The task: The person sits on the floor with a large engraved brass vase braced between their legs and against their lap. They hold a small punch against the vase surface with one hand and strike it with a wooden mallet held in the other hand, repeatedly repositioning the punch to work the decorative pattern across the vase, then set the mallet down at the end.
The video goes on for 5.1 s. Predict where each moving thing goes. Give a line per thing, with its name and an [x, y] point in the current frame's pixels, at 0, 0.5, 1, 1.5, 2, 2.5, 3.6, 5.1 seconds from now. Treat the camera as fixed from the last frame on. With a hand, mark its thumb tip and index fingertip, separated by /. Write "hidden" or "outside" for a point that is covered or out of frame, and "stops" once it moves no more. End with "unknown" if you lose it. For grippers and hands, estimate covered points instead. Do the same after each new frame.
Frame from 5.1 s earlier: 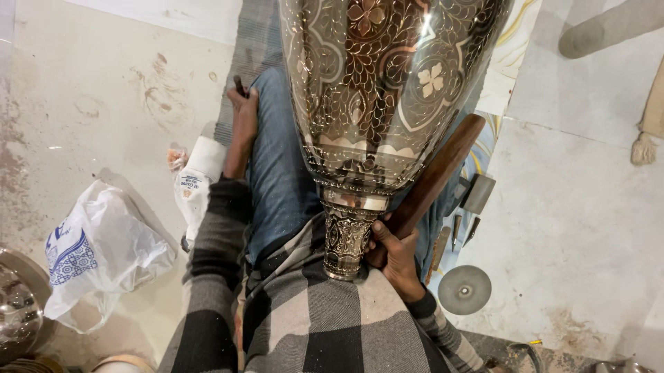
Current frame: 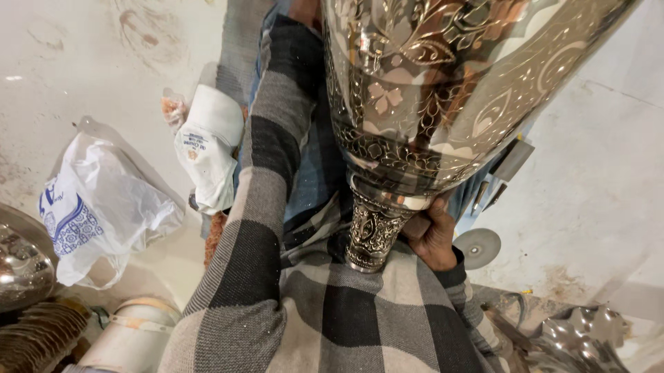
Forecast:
small metal punch: hidden hidden [271, 97] [404, 154] [511, 191] [521, 215] [517, 216] [522, 221]
wooden stick mallet: [417, 225] [420, 225] [536, 176] [534, 179] [531, 198] [562, 239] [599, 263] [592, 260]
right hand: [441, 164]/[409, 138] [445, 175]/[414, 153] [459, 195]/[479, 198] [462, 199]/[498, 194] [460, 201]/[505, 200] [496, 222]/[507, 237] [565, 243]/[575, 247] [570, 237]/[575, 237]

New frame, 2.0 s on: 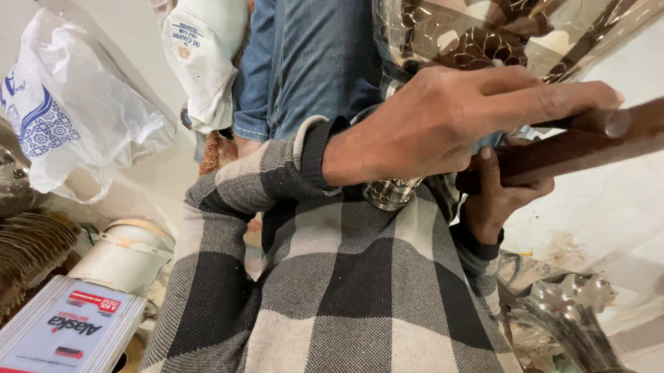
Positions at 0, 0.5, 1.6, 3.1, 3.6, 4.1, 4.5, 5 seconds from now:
small metal punch: [586, 122] [579, 159] [573, 160] [578, 166] [581, 167] [580, 168] [578, 158] [567, 152]
wooden stick mallet: [571, 151] [602, 198] [627, 229] [613, 227] [623, 215] [613, 234] [597, 224] [585, 227]
left hand: [518, 152]/[575, 106] [514, 124]/[578, 136] [522, 123]/[576, 138] [531, 124]/[589, 130] [532, 125]/[594, 132] [535, 128]/[587, 134] [526, 125]/[584, 140] [509, 125]/[573, 127]
right hand: [486, 148]/[537, 152] [527, 173]/[535, 191] [594, 204]/[605, 209] [595, 200]/[602, 200] [586, 202]/[604, 203] [576, 206]/[591, 208] [566, 202]/[579, 202] [568, 210]/[579, 203]

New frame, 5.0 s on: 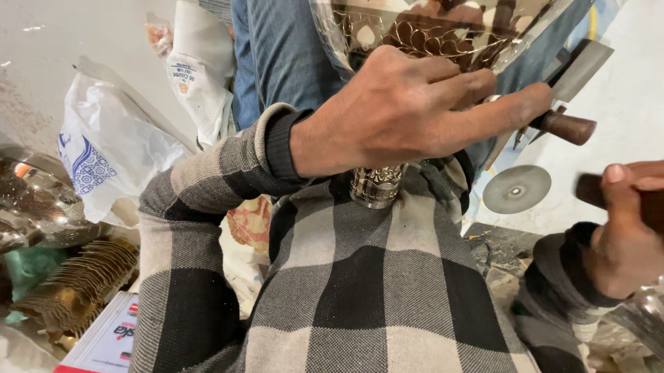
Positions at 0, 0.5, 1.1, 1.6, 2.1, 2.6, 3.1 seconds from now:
small metal punch: [548, 122] [493, 139] [489, 131] [492, 136] [495, 136] [496, 138] [499, 141]
wooden stick mallet: [641, 203] [574, 128] [636, 190] [615, 183] [594, 177] [635, 218] [621, 200]
left hand: [484, 104]/[544, 94] [446, 125]/[492, 114] [446, 113]/[492, 106] [443, 116]/[490, 109] [450, 116]/[499, 109] [450, 115]/[494, 109] [450, 113]/[492, 116]
right hand: [617, 185]/[629, 175] [535, 155]/[564, 166] [610, 172]/[619, 177] [599, 178]/[609, 186] [584, 184]/[597, 191] [582, 180]/[596, 189] [566, 172]/[582, 177]

